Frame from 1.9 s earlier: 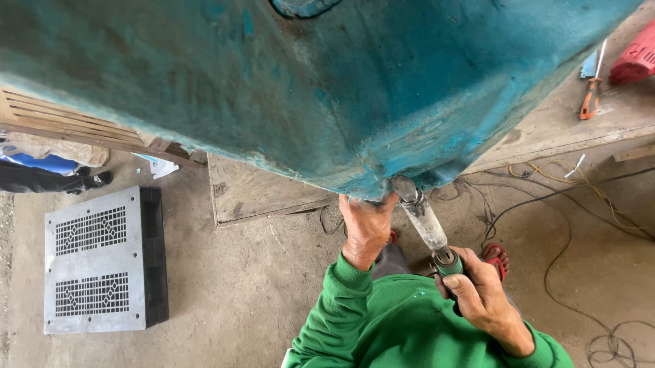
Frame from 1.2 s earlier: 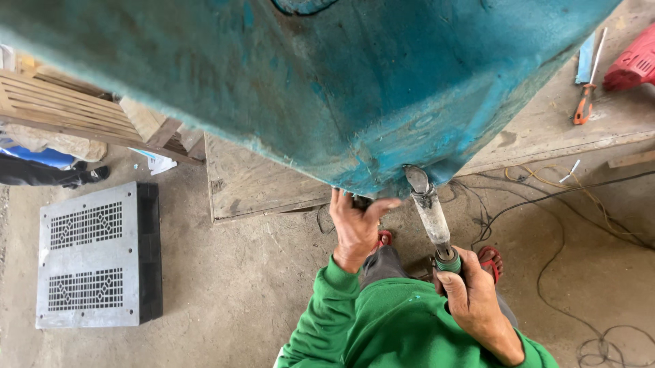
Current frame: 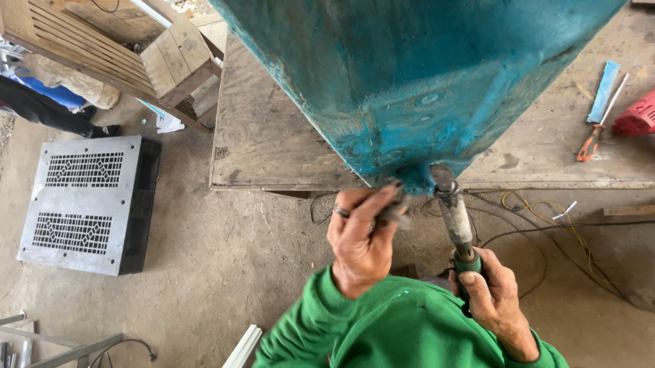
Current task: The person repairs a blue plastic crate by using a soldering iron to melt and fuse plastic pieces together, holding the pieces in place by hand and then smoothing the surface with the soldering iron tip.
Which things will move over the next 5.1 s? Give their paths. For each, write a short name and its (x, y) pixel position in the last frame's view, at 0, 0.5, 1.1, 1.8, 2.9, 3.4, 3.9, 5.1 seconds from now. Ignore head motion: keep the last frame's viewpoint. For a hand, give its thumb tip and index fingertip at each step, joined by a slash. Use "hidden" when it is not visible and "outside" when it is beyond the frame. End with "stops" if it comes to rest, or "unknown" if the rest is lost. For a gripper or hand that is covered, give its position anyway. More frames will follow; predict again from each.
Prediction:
soldering iron with green handle: (462, 239) (451, 225) (448, 220) (437, 218) (439, 226) (421, 241) (412, 233) (397, 237)
dirty gray wadded rag: (392, 208) (354, 191) (359, 181) (359, 174) (360, 181) stops
left hand: (400, 207)/(390, 191) (378, 189)/(359, 165) (381, 176)/(375, 163) (379, 170)/(374, 158) (377, 177)/(376, 171) (377, 174)/(364, 158) stops
right hand: (464, 273)/(458, 255) (455, 254)/(452, 238) (443, 257)/(441, 244) (438, 254)/(425, 243) (439, 268)/(427, 257) (425, 273)/(424, 264) (417, 263)/(416, 267) (395, 268)/(393, 270)

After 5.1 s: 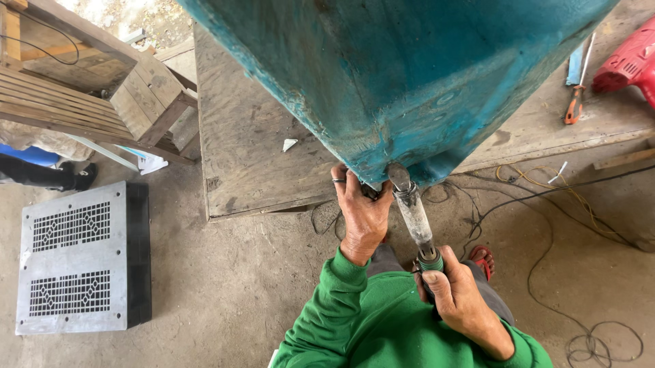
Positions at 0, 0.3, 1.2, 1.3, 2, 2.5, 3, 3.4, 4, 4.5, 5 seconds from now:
soldering iron with green handle: (422, 237) (423, 236) (434, 242) (432, 238) (427, 236) (429, 242) (423, 236) (425, 243) (434, 243) (420, 238) (420, 240)
dirty gray wadded rag: (370, 190) (371, 190) (369, 190) (369, 189) (369, 191) (369, 190) (370, 193) (370, 193) (365, 187) (340, 202) (340, 188)
left hand: (389, 179)/(373, 166) (392, 179)/(374, 167) (392, 179)/(375, 164) (393, 180)/(376, 165) (391, 180)/(376, 167) (386, 181)/(373, 165) (391, 181)/(377, 167) (388, 180)/(374, 163) (389, 182)/(377, 166) (325, 199)/(324, 176) (338, 194)/(321, 167)
right hand: (428, 270)/(424, 271) (427, 268)/(425, 265) (442, 275)/(438, 275) (441, 273)/(437, 276) (434, 270)/(434, 273) (440, 276)/(439, 283) (429, 271)/(427, 270) (435, 278)/(424, 277) (448, 280)/(443, 285) (433, 271)/(421, 271) (435, 271)/(425, 273)

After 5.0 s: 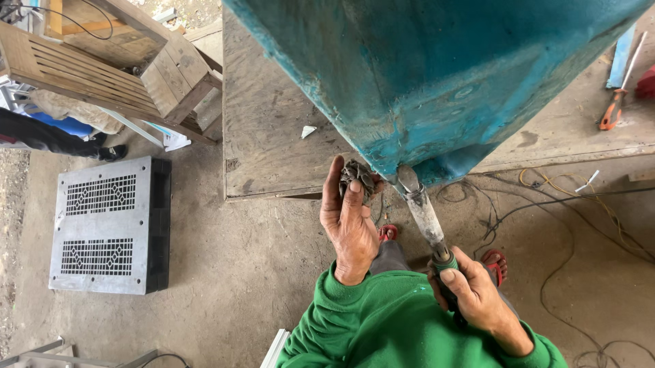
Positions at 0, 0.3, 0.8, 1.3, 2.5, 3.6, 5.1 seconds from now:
soldering iron with green handle: (434, 238) (443, 231) (472, 206) (494, 197) (485, 200) (488, 200) (452, 208)
dirty gray wadded rag: (357, 179) (364, 176) (371, 176) (373, 182) (368, 185) (368, 182) (370, 179)
left hand: (354, 184)/(339, 156) (362, 185)/(346, 158) (375, 186)/(363, 156) (393, 189)/(378, 158) (382, 199)/(353, 168) (384, 197)/(355, 166) (386, 190)/(360, 161)
right hand: (446, 271)/(436, 272) (459, 264)/(459, 248) (486, 245)/(497, 216) (506, 241)/(514, 216) (500, 244)/(510, 214) (506, 244)/(519, 213) (465, 243)/(479, 218)

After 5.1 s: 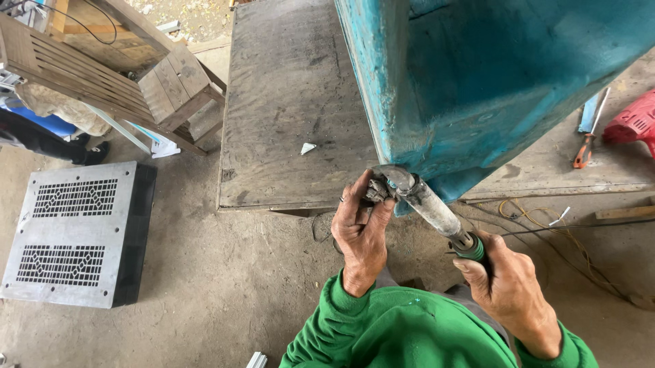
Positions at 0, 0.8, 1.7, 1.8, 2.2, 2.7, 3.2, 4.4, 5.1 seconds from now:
soldering iron with green handle: (448, 225) (467, 231) (494, 252) (495, 254) (461, 245) (442, 255) (444, 253) (491, 260) (459, 233)
dirty gray wadded rag: (378, 191) (377, 194) (433, 183) (443, 167) (421, 211) (389, 204) (383, 205) (382, 227) (386, 226)
left hand: (392, 203)/(370, 173) (392, 206)/(367, 178) (433, 177)/(442, 163) (434, 165)/(440, 155) (416, 220)/(422, 197) (400, 205)/(391, 184) (399, 203)/(393, 191) (385, 214)/(382, 213) (397, 228)/(390, 215)
right hand: (459, 258)/(472, 236) (477, 266)/(487, 243) (487, 293)/(484, 268) (493, 292)/(486, 262) (473, 285)/(469, 260) (456, 293)/(451, 266) (455, 287)/(461, 256) (505, 296)/(503, 279) (466, 260)/(472, 240)

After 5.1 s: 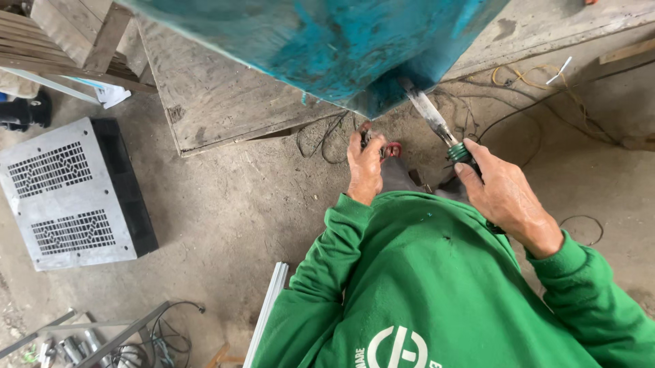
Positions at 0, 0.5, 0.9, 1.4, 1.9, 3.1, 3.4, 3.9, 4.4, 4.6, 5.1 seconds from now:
soldering iron with green handle: (446, 135) (433, 123) (432, 130) (448, 128) (454, 145) (448, 155) (447, 149) (454, 147) (449, 150) (455, 146) (463, 137)
dirty gray wadded rag: (368, 139) (371, 141) (352, 127) (358, 129) (368, 135) (368, 145) (368, 144) stops
left hand: (380, 139)/(371, 125) (377, 140)/(377, 137) (372, 122)/(344, 108) (375, 123)/(355, 119) (383, 130)/(370, 128) (378, 147)/(381, 136) (380, 145)/(382, 137) (382, 143)/(379, 137) (382, 132)/(375, 129) (378, 139)/(381, 130) (376, 144)/(378, 133)
right hand: (457, 166)/(464, 139) (449, 148)/(455, 125) (450, 155)/(455, 129) (462, 160)/(471, 134) (469, 177)/(476, 154) (459, 187)/(468, 162) (456, 181)/(466, 159) (463, 176)/(473, 155) (464, 177)/(471, 154) (469, 176)/(478, 151) (477, 169)/(486, 139)

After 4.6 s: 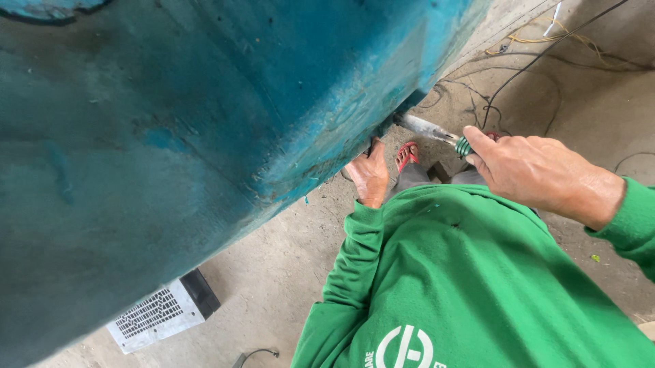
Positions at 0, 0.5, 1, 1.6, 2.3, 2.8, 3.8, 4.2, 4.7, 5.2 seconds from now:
soldering iron with green handle: (448, 137) (454, 125) (452, 120) (436, 124) (425, 113) (430, 139) (422, 128) (419, 121) (421, 121) (428, 136)
left hand: (378, 146)/(377, 138) (378, 150)/(377, 140) (378, 151)/(377, 138) (374, 159)/(354, 144) (374, 151)/(362, 134) (366, 149)/(359, 137) stops
right hand: (471, 163)/(474, 135) (477, 153)/(478, 120) (472, 147)/(475, 118) (460, 148)/(460, 113) (450, 135)/(448, 107) (457, 166)/(454, 129) (447, 154)/(447, 121) (444, 146)/(444, 111) (446, 144)/(444, 112) (454, 161)/(451, 127)

